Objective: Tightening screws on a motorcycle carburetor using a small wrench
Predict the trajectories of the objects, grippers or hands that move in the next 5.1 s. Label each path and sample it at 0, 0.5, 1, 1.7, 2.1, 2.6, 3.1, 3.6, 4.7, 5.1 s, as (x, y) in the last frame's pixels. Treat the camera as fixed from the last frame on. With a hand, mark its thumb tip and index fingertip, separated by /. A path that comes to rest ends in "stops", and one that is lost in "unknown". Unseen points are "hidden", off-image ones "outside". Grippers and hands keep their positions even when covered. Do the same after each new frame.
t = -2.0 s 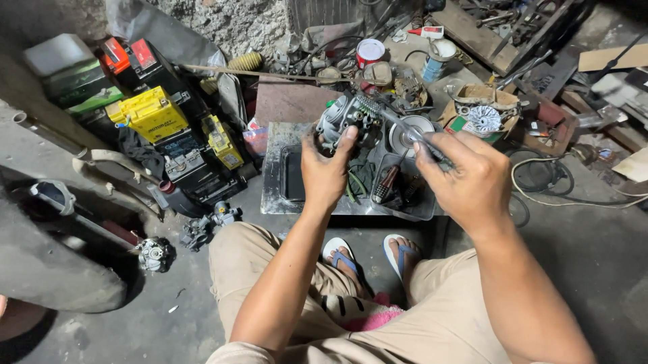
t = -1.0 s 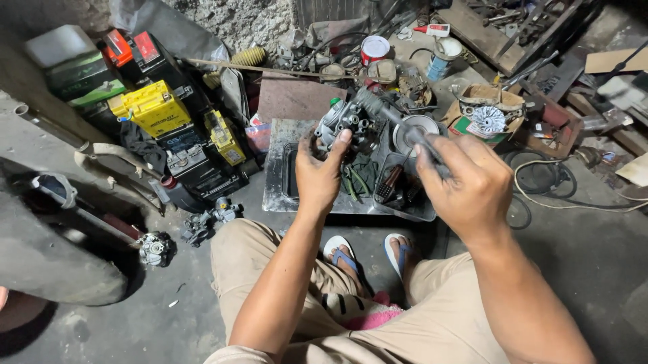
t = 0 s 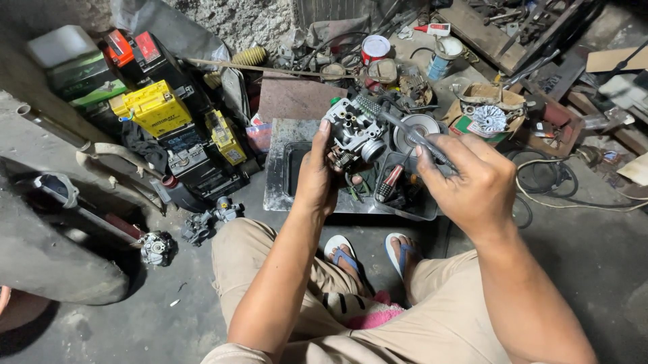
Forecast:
left hand: (329, 122)/(353, 137) (341, 126)/(341, 135) (345, 131)/(332, 132) (344, 132)/(331, 133) (336, 134)/(326, 137) (342, 131)/(331, 133) (335, 132)/(326, 135) (340, 130)/(328, 132) stops
right hand: (423, 144)/(427, 143) (421, 150)/(427, 150) (419, 149)/(425, 151) (417, 152)/(424, 151) (415, 155)/(421, 155) (415, 152)/(422, 151) (414, 151)/(421, 152) (416, 151)/(424, 153) (421, 151)/(428, 152) (423, 149)/(429, 153)

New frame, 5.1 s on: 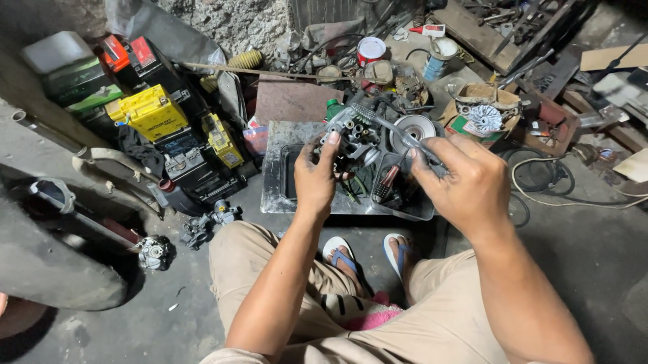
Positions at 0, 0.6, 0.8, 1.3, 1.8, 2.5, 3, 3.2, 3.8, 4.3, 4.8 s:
grimy gray toothbrush: (400, 132) (397, 138) (397, 134) (401, 134) (406, 129) (404, 130) (385, 144) (388, 138) (389, 140) (384, 145) (379, 152)
left hand: (334, 132)/(326, 137) (334, 131)/(324, 135) (336, 131)/(329, 134) (337, 133)/(329, 137) (327, 131)/(335, 137) (322, 130)/(343, 140) (334, 133)/(336, 143) (340, 135)/(332, 142) (339, 141)/(313, 141) (333, 139)/(314, 140) (327, 132)/(323, 140)
right hand: (417, 149)/(423, 153) (411, 155)/(419, 154) (412, 150)/(418, 151) (415, 150)/(419, 147) (421, 145)/(425, 144) (419, 145)/(424, 145) (399, 160)/(400, 151) (405, 156)/(404, 153) (408, 162)/(412, 161) (400, 162)/(400, 159) (397, 168)/(398, 162)

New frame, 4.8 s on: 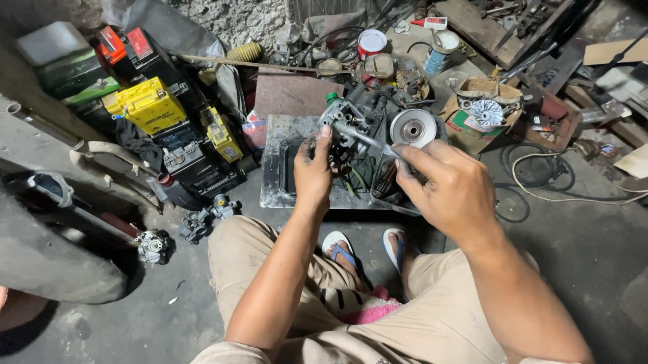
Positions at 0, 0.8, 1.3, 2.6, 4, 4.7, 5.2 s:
grimy gray toothbrush: (381, 146) (392, 132) (392, 133) (388, 132) (383, 148) stops
left hand: (328, 126)/(323, 133) (322, 120)/(338, 130) (321, 124)/(341, 134) (319, 140)/(331, 144) (311, 136)/(324, 139) (307, 129)/(324, 137) (319, 132)/(308, 129)
right hand: (399, 162)/(400, 156) (406, 150)/(403, 144) (407, 153)/(407, 143) (405, 150)/(400, 142) (396, 164)/(398, 158) (394, 169)/(392, 163) (401, 168)/(400, 166)

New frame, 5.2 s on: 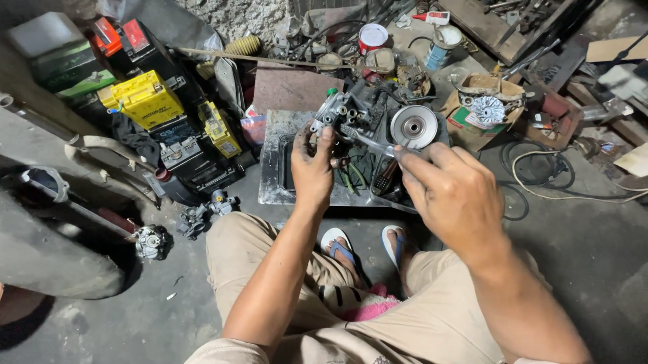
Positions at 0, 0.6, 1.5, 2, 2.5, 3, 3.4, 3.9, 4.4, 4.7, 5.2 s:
silver metal carburetor body: (338, 121) (347, 125) (346, 122) (338, 124) (336, 124) (338, 125) (335, 124) (324, 116) (335, 125) (334, 126) (341, 126)
grimy gray toothbrush: (385, 149) (382, 147) (383, 132) (403, 117) (394, 130) (383, 137) (382, 150) (388, 160) (381, 155) (395, 149) (399, 140)
left hand: (320, 128)/(308, 125) (324, 124)/(328, 136) (325, 121)/(338, 140) (304, 115)/(339, 132) (296, 117)/(341, 126) (309, 121)/(331, 126) (308, 127)/(326, 123) (327, 131)/(302, 119) (332, 127)/(312, 127) (331, 125)/(303, 129) (319, 119)/(332, 130)
right hand: (404, 167)/(402, 164) (400, 162)/(397, 160) (400, 154)/(396, 149) (420, 142)/(418, 134) (411, 151)/(414, 148) (407, 154)/(409, 155) (405, 172)/(408, 159) (409, 180)/(408, 166) (398, 169)/(393, 159) (412, 167)/(412, 155) (417, 158)/(419, 148)

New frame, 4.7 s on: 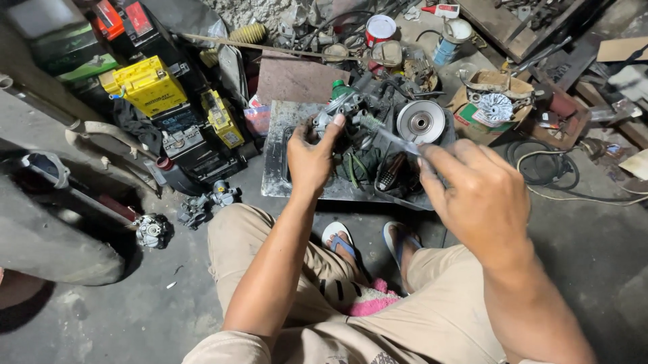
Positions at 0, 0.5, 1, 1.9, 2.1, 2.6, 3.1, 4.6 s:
silver metal carburetor body: (341, 119) (349, 120) (351, 117) (340, 108) (342, 107) (342, 106) (329, 103) (329, 100)
grimy gray toothbrush: (405, 145) (409, 135) (403, 131) (402, 129) (405, 128) (407, 129) (412, 127) (406, 140)
left hand: (339, 118)/(309, 122) (327, 112)/(339, 124) (332, 108)/(337, 124) (312, 108)/(332, 123) (317, 103)/(334, 118) (316, 104)/(333, 117) (293, 109)/(344, 104) (294, 110)/(320, 102)
right hand: (422, 164)/(423, 151) (427, 154)/(429, 144) (420, 157)/(424, 153) (418, 148)/(420, 141) (423, 148)/(425, 142) (422, 148)/(425, 142) (431, 145)/(436, 135) (428, 144)/(426, 156)

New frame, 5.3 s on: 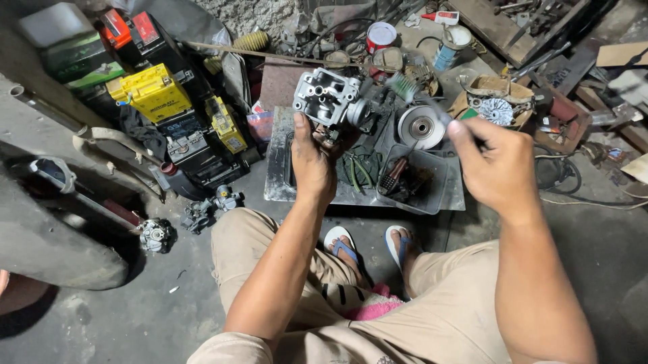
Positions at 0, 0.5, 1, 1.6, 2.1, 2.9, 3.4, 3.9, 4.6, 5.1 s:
silver metal carburetor body: (330, 102) (332, 99) (333, 95) (337, 94) (346, 95) (365, 100) (358, 108) (343, 108) (347, 110) (354, 111)
grimy gray toothbrush: (437, 111) (421, 116) (412, 136) (410, 133) (399, 137) (393, 138) (416, 131) (427, 127) stops
left hand: (296, 116)/(330, 112) (288, 102)/(349, 99) (293, 101)/(349, 106) (310, 96)/(350, 110) (322, 110)/(339, 119) (337, 123)/(343, 130) (385, 136)/(331, 112) (365, 136)/(307, 101) (364, 140)/(310, 103) (368, 143)/(325, 104)
right hand: (453, 126)/(451, 140) (434, 129)/(435, 128) (423, 142)/(429, 140) (422, 144)/(426, 142) (411, 151)/(418, 147) (404, 149)/(412, 148) (416, 140)/(420, 139) (440, 144)/(452, 138) (435, 152)/(446, 147) (437, 149)/(447, 143)

